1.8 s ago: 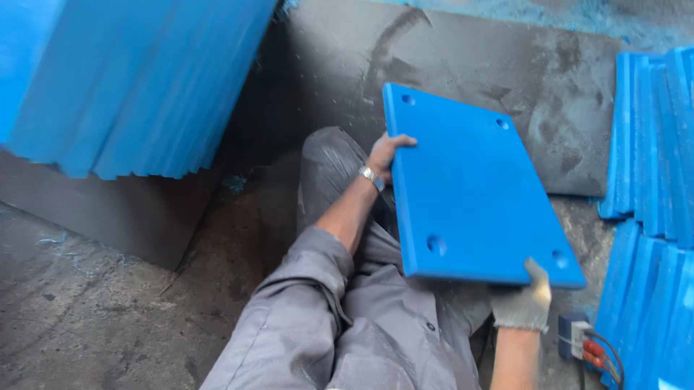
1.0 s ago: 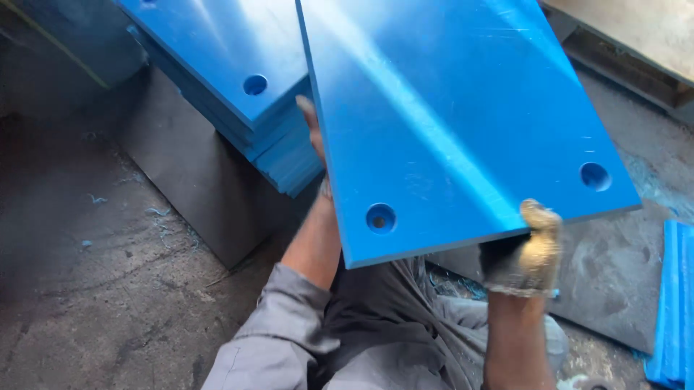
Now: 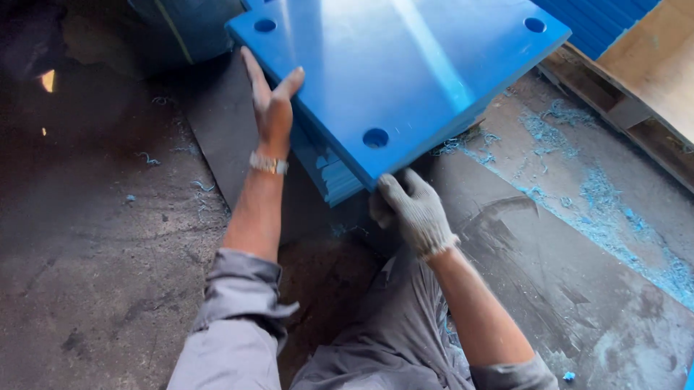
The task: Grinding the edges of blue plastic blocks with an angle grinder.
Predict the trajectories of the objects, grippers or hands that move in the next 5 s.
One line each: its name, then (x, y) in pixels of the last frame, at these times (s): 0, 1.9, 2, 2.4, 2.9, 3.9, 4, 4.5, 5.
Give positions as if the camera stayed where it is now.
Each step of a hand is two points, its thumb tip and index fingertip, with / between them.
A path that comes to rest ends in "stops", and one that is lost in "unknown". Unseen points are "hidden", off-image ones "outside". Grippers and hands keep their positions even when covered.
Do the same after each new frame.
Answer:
blue plastic block with four holes: (401, 54) (568, 27) hidden hidden hidden hidden hidden hidden hidden
blue plastic block with four holes: hidden outside outside outside outside outside outside outside (684, 327)
right hand: (385, 177)/(380, 190) (496, 232)/(487, 242) (525, 285)/(514, 293) outside outside outside outside outside outside/(662, 381)

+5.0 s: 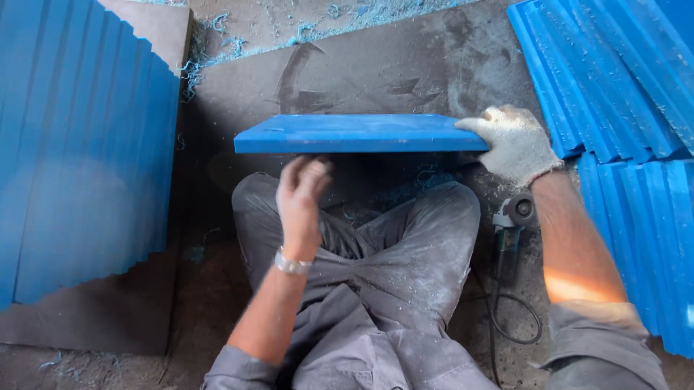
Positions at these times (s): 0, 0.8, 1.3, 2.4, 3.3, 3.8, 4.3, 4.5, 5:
blue plastic block with four holes: (360, 132) (366, 126) (334, 124) (378, 117) (418, 142) (422, 157) (420, 195) (381, 182) (389, 168)
left hand: (318, 167)/(316, 159) (271, 150)/(255, 124) (400, 157)/(402, 124) (420, 122)/(413, 122) (367, 182)/(365, 157) (344, 172)/(350, 151) (410, 158)/(395, 122) (392, 150)/(377, 127) (333, 99)/(332, 97)
right hand: (479, 154)/(458, 129) (461, 153)/(462, 125) (461, 146)/(462, 123) (452, 151)/(454, 124) (533, 142)/(476, 153) (555, 115)/(476, 135) (468, 76)/(431, 102) (462, 58)/(424, 89) (472, 46)/(426, 80)

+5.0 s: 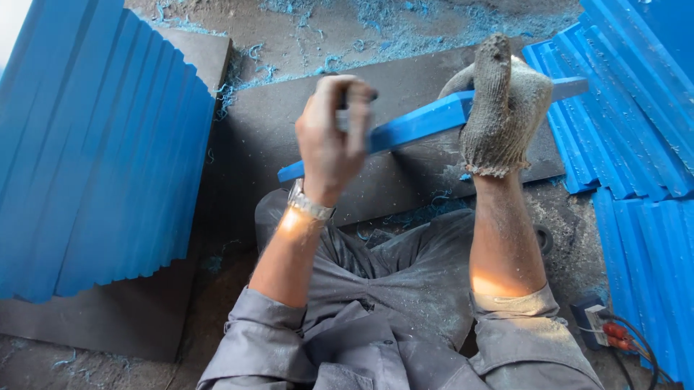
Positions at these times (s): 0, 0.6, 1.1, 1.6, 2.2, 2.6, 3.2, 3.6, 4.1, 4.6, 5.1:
blue plastic block with four holes: (428, 121) (401, 142) (389, 135) (403, 132) (385, 125) (404, 125) (392, 117) (413, 133) (417, 164) (404, 167) (409, 169)
angle grinder: (542, 244) (542, 244) (542, 244) (542, 244) (526, 267) (534, 266) (597, 242) (599, 239) (613, 252) (545, 245) (563, 257)
left hand: (369, 99)/(368, 97) (314, 150)/(306, 144) (265, 153)/(275, 141) (304, 119)/(299, 122) (278, 124)/(283, 121) (295, 106)/(292, 110) (287, 86)/(288, 96) (315, 118)/(310, 121) (346, 180)/(323, 158) (345, 188)/(322, 164) (346, 189)/(324, 163)
right hand: (499, 55)/(454, 88) (519, 89)/(508, 100) (557, 90)/(508, 107) (555, 126)/(521, 116) (499, 267)/(539, 276) (516, 264)/(522, 266) (604, 265)/(585, 227) (585, 257)/(584, 217) (581, 274)/(592, 232) (514, 271)/(519, 239) (524, 284)/(525, 247)

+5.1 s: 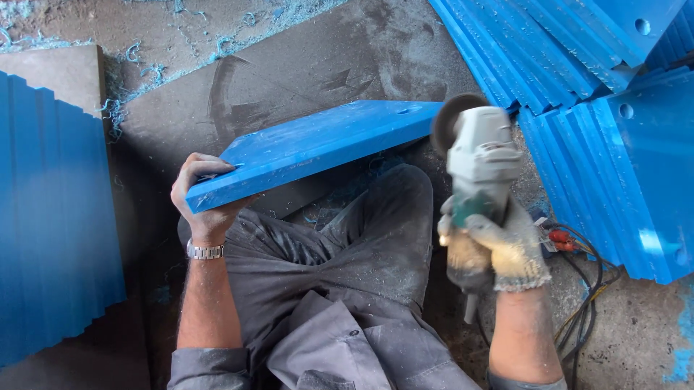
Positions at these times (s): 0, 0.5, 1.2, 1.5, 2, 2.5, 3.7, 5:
blue plastic block with four holes: (323, 146) (319, 146) (317, 147) (312, 148) (305, 151) (307, 149) (343, 157) (342, 153)
angle grinder: (478, 195) (439, 201) (337, 236) (321, 245) (326, 249) (296, 288) (399, 276) (568, 243)
left hand: (264, 186)/(228, 166) (260, 185)/(225, 165) (261, 187)/(229, 173) (266, 188)/(234, 172) (263, 186)/(234, 172) (263, 187)/(238, 174) (270, 186)/(257, 173) (266, 182)/(243, 153)
right hand: (457, 229)/(452, 192) (421, 244)/(420, 205) (340, 273)/(346, 219) (337, 276)/(345, 224) (350, 272)/(349, 222) (310, 326)/(312, 271) (403, 309)/(400, 262) (573, 247)/(555, 225)

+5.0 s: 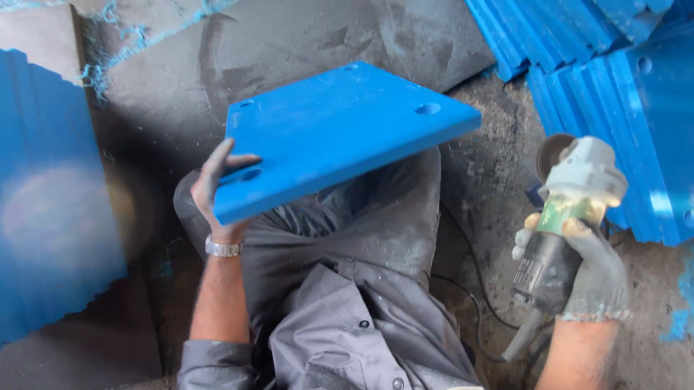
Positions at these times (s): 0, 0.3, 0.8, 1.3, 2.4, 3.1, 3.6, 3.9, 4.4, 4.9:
blue plastic block with four holes: (334, 135) (312, 36) (267, 24) hidden (325, 123) (325, 123) (328, 122) (326, 122) (329, 123) (319, 121)
angle grinder: (566, 222) (521, 203) (498, 193) (518, 179) (496, 153) (473, 162) (448, 167) (453, 167) (421, 171) (406, 186)
left hand: (255, 168)/(228, 138) (236, 63)/(167, 10) outside unknown
right hand: (571, 226)/(551, 204) (527, 210)/(501, 200) (499, 196)/(476, 185) (517, 196)/(498, 163) (483, 160)/(482, 144) (448, 178)/(450, 155) (426, 190)/(429, 167) (437, 181)/(439, 162) (398, 192)/(405, 166) (382, 204)/(386, 178)

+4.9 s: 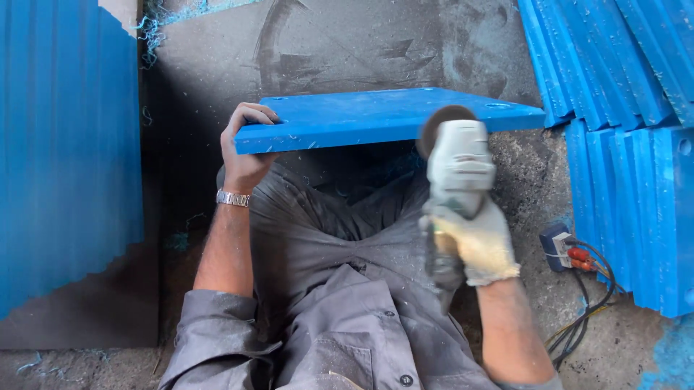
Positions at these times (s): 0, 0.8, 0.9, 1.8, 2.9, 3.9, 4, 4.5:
blue plastic block with four holes: (380, 117) (374, 116) (371, 115) (367, 127) (372, 122) (379, 133) stops
angle grinder: (455, 200) (473, 196) (442, 197) (296, 206) (454, 222) (566, 234) (554, 242) (472, 252)
left hand: (289, 146)/(269, 124) (294, 149)/(269, 127) (291, 148)/(266, 127) (283, 146)/(265, 130) (275, 153)/(269, 143) (285, 151)/(281, 144) (286, 152)/(282, 146) (284, 147)/(280, 144)
right hand: (428, 212)/(435, 188) (448, 210)/(453, 185) (419, 215)/(425, 186) (289, 242)/(301, 205) (439, 228)/(432, 210) (565, 232)/(550, 217) (547, 245)/(535, 228) (461, 268)/(460, 246)

